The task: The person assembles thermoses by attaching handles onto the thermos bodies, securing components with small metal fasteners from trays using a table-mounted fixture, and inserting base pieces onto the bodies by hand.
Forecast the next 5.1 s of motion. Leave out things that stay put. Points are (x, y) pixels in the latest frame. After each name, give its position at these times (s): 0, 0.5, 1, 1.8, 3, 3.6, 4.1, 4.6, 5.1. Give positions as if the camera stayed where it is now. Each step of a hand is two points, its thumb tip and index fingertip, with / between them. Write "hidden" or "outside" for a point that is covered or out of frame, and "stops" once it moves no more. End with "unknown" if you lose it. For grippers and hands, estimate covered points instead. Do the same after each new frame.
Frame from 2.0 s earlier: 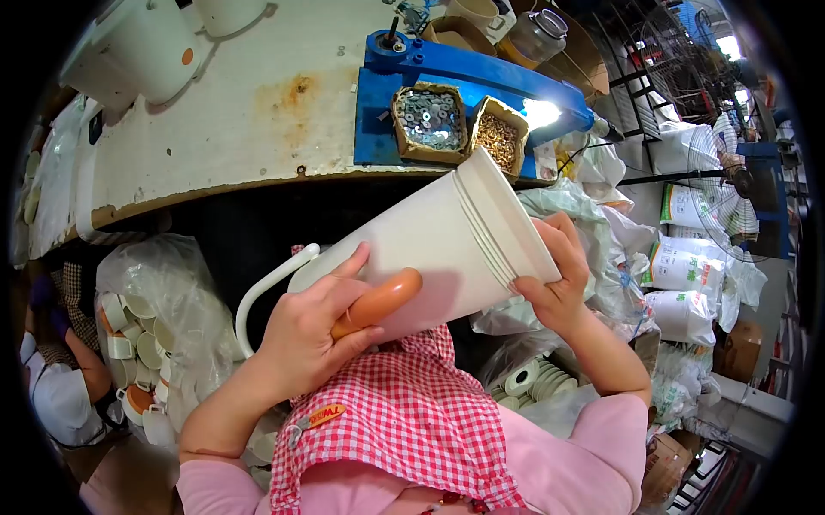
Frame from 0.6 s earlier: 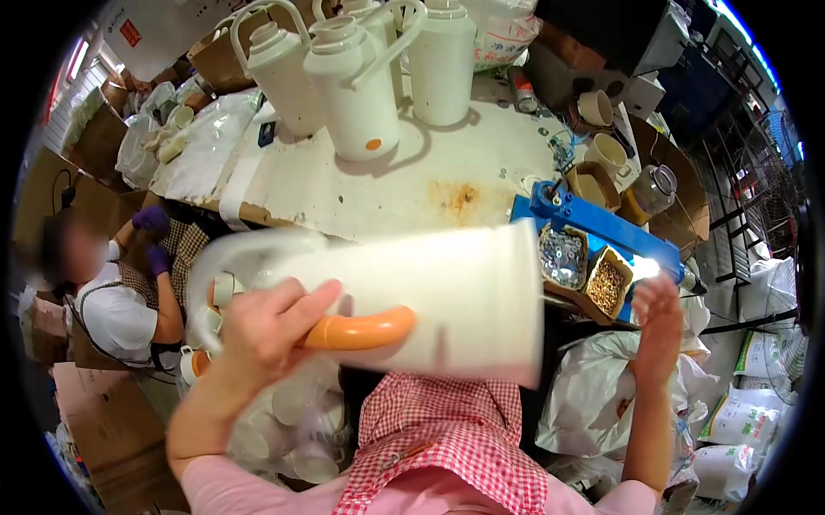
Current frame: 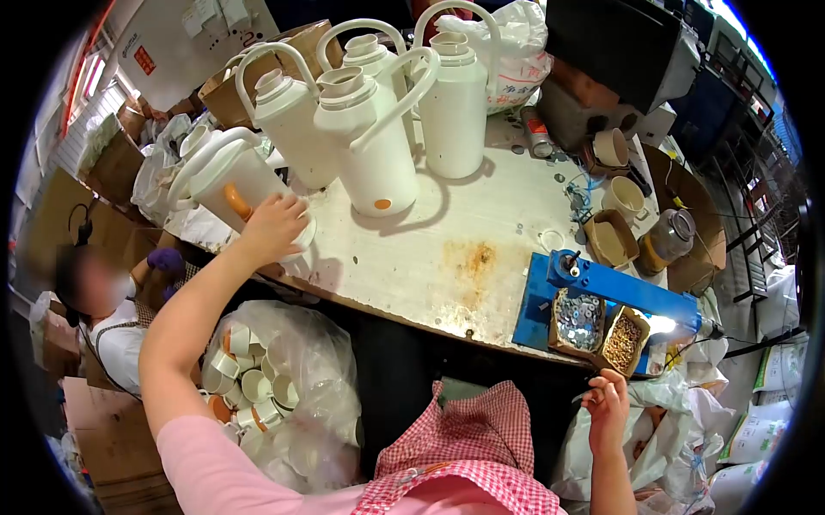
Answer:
white thermos with orange side handle: (242, 191) (203, 280) stops
white thermos body with carry loop: (370, 149) (362, 175) (450, 403) (478, 400) (471, 407) stops
white round threaded base piece: (299, 238) (318, 248) hidden hidden hidden hidden hidden hidden hidden
small brass rivet: hidden hidden hidden hidden (629, 334) (581, 257) (575, 255) (583, 258) (583, 258)
left hand: (298, 245)/(303, 220) (331, 139)/(328, 120) (410, 496)/(421, 472) (398, 379)/(402, 375) (394, 375)/(390, 352) stops
right hand: (610, 384)/(606, 371) (507, 382)/(497, 369) (538, 429)/(529, 414) (621, 330)/(624, 321) (627, 335)/(631, 330) (589, 253)/(592, 238) (584, 253)/(585, 240) (579, 314)/(579, 310) (600, 280)/(606, 273)

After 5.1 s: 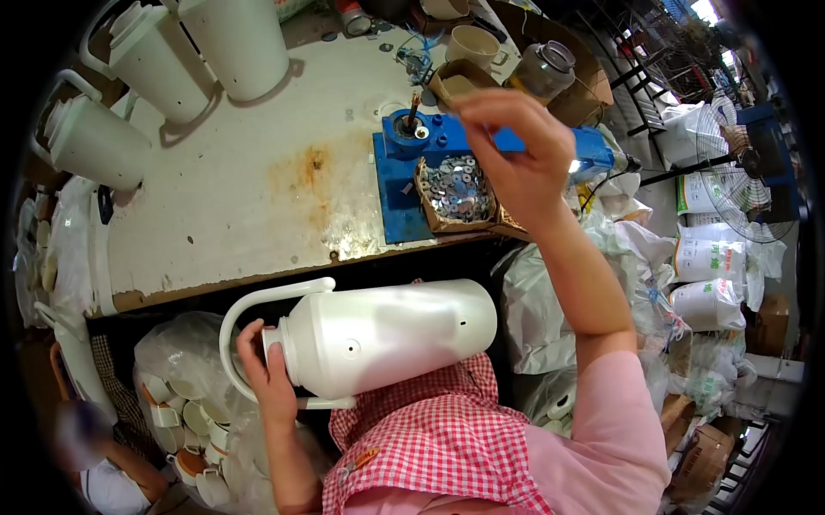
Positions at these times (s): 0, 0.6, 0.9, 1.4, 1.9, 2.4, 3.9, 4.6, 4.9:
white thermos body with carry loop: (384, 336) (383, 337) (334, 354) (303, 171) (468, 133) (466, 134) (491, 140) (494, 129) (497, 137)
orange curved handle: hidden hidden hidden hidden hidden hidden hidden (577, 282) (613, 286)
small silver washer: (454, 106) (417, 97) (414, 115) hidden hidden hidden hidden hidden hidden
left hand: (272, 345)/(258, 322) (269, 346)/(267, 326) (203, 402)/(204, 384) (121, 241)/(129, 220) (303, 114)/(320, 115) (311, 113)/(327, 114) (429, 106)/(417, 76) (414, 115)/(409, 77) (430, 103)/(413, 73)
right hand: (461, 131)/(466, 120) (430, 111)/(431, 106) (483, 198)/(483, 199) (438, 138)/(419, 114) (591, 147)/(575, 128) (585, 145)/(571, 128) (565, 285)/(569, 266) (567, 293)/(576, 283) (603, 299)/(612, 297)

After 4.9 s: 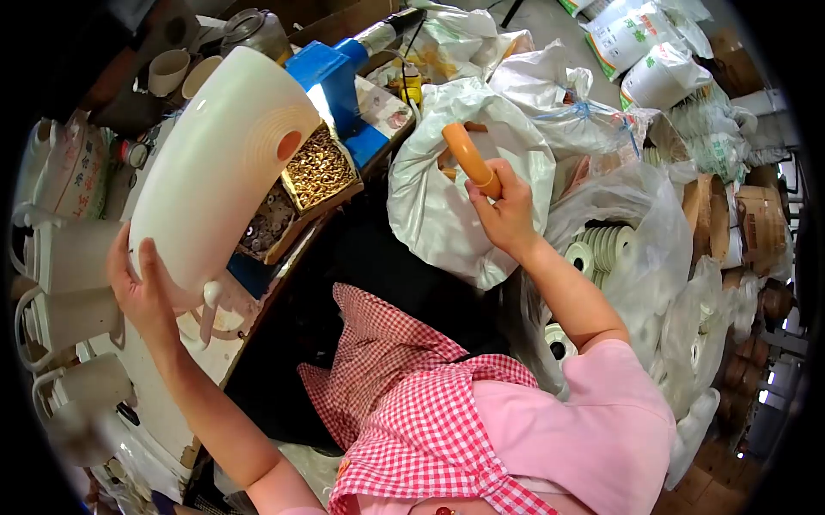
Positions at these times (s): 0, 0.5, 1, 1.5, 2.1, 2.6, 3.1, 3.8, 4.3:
white thermos body with carry loop: (219, 171) (195, 198) (172, 264) (173, 272) (162, 274) (152, 278) (156, 252) (204, 190) (185, 353)
orange curved handle: (472, 160) (388, 188) (148, 243) (139, 250) (116, 244) (122, 236) (128, 207) (130, 142) (99, 375)
left hand: (142, 239)/(129, 224) (153, 249)/(129, 231) (148, 263)/(126, 248) (149, 261)/(127, 249) (149, 262)/(122, 248) (146, 263)/(120, 250) (150, 265)/(118, 247) (120, 184)/(113, 188) (111, 417)/(110, 410)
right hand: (472, 183)/(480, 172) (377, 186)/(360, 164) (102, 251)/(127, 237) (110, 249)/(131, 239) (119, 269)/(126, 230) (128, 262)/(132, 223) (52, 222)/(56, 176) (268, 85)/(267, 88) (300, 163)/(298, 158)

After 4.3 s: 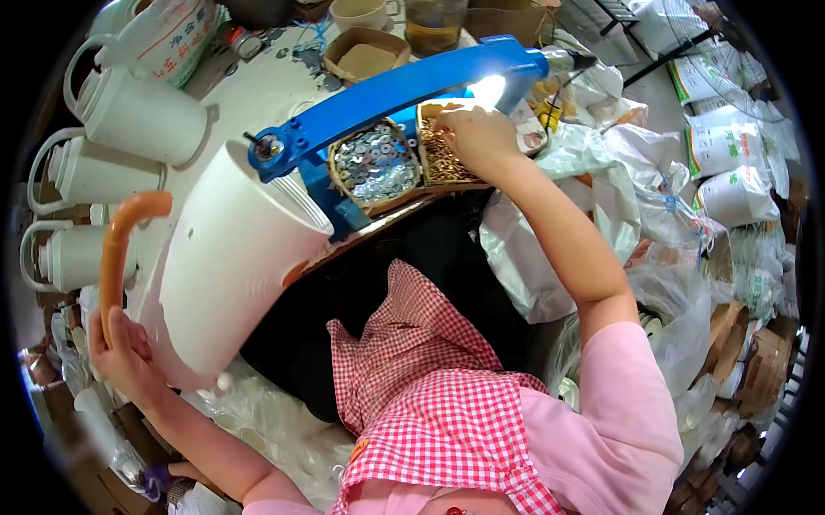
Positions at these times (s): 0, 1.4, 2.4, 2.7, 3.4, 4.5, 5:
white thermos body with carry loop: (232, 268) (233, 305) (247, 297) (244, 297) (233, 295) (213, 183) (235, 186)
orange curved handle: (116, 251) (169, 307) (173, 296) (171, 295) (168, 298) (149, 158) (179, 122)
small silver washer: hidden hidden hidden (355, 161) (224, 130) hidden hidden
left hand: (111, 305)/(111, 295) (169, 344)/(164, 338) (166, 338)/(160, 330) (168, 335)/(163, 327) (163, 339)/(157, 331) (140, 199)/(124, 196) (175, 137)/(158, 132)
right hand: (443, 135)/(442, 129) (246, 124)/(244, 121) (350, 165)/(344, 158) (355, 162)/(351, 155) (240, 128)/(226, 120) (291, 123)/(288, 112) (286, 122)/(286, 123)

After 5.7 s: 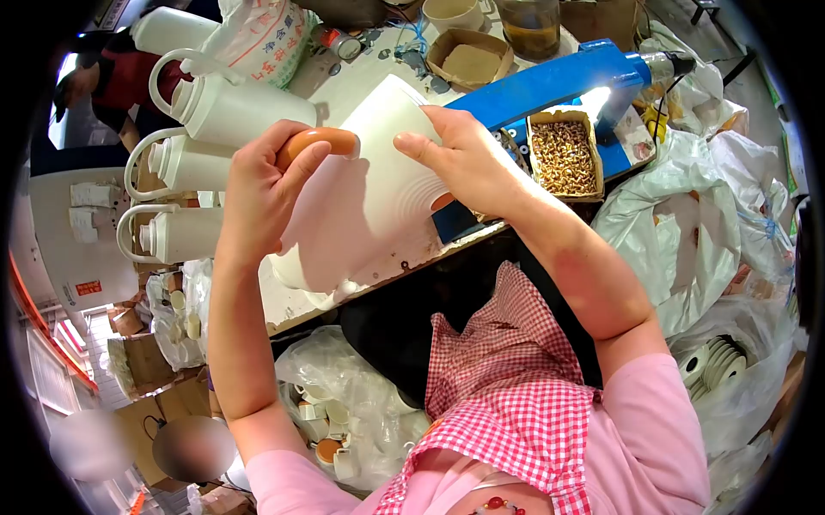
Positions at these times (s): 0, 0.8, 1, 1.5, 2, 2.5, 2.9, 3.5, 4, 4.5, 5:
white thermos body with carry loop: (362, 189) (366, 197) (357, 190) (338, 187) (378, 201) (574, 335) (593, 336) (586, 339) (507, 396) (450, 395) (295, 466)
orange curved handle: (316, 144) (328, 141) (318, 139) (310, 137) (307, 197) (515, 396) (559, 378) (533, 371) (472, 402) (470, 393) (293, 459)
white round threaded base piece: hidden hidden hidden hidden hidden (730, 378) (733, 377) (745, 371) (611, 314) (552, 282) (404, 365)
left hand: (326, 144)/(318, 143) (342, 149)/(316, 146) (342, 151)/(314, 147) (335, 157)/(314, 148) (293, 185)/(292, 173) (475, 332)/(465, 320) (518, 343)/(503, 306) (508, 367)/(492, 324) (474, 403)/(467, 371) (484, 408)/(466, 380) (338, 430)/(300, 416)
right hand: (397, 136)/(396, 133) (396, 136)/(399, 132) (398, 132)/(401, 124) (395, 135)/(401, 122) (489, 178)/(509, 151) (714, 430)/(709, 432) (725, 379)/(733, 378) (738, 384)/(748, 380) (615, 376)/(625, 328) (548, 333)/(549, 285) (589, 227)/(531, 179)

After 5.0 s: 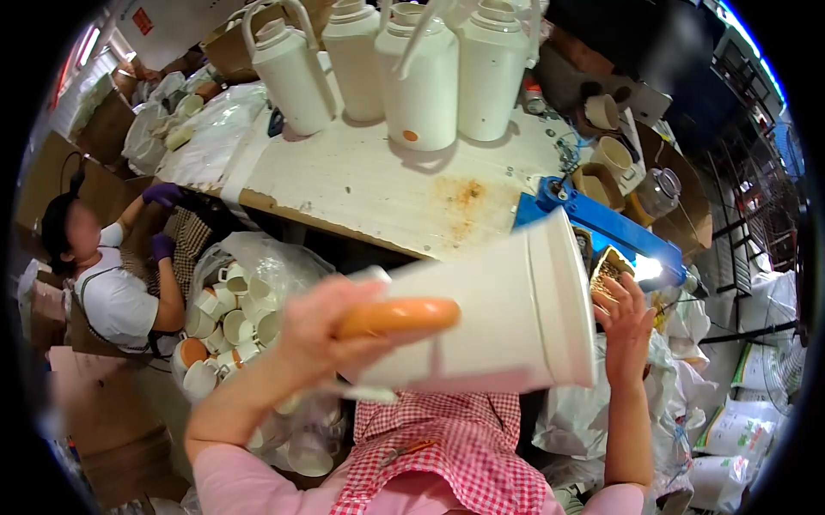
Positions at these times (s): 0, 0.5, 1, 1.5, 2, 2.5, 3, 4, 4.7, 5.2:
white thermos body with carry loop: (464, 315) (250, 127) (168, 212) stops
white thermos body with carry loop: (419, 84) (419, 84) (422, 91) (408, 341) (411, 318) (413, 308) (439, 377) (455, 370) (449, 377) (445, 368)
orange curved handle: (393, 317) (257, 137) (143, 198) stops
white round threaded base piece: (570, 299) (297, 170) hidden hidden hidden hidden hidden hidden hidden hidden
left hand: (384, 331)/(381, 284) (276, 153)/(277, 149) (442, 34)/(426, 30) (336, 270)/(321, 261) (405, 303)/(404, 282) (415, 279)/(414, 276) (379, 388)/(398, 326) (371, 365)/(398, 308) (367, 315)/(372, 310) (364, 299)/(373, 296)
right hand: (654, 304)/(625, 272) (579, 326)/(571, 316) (488, 282)/(476, 276) (512, 376)/(503, 371) outside outside (659, 430)/(665, 423) (569, 303)/(574, 305) (555, 318)/(554, 311) (568, 173)/(564, 168)

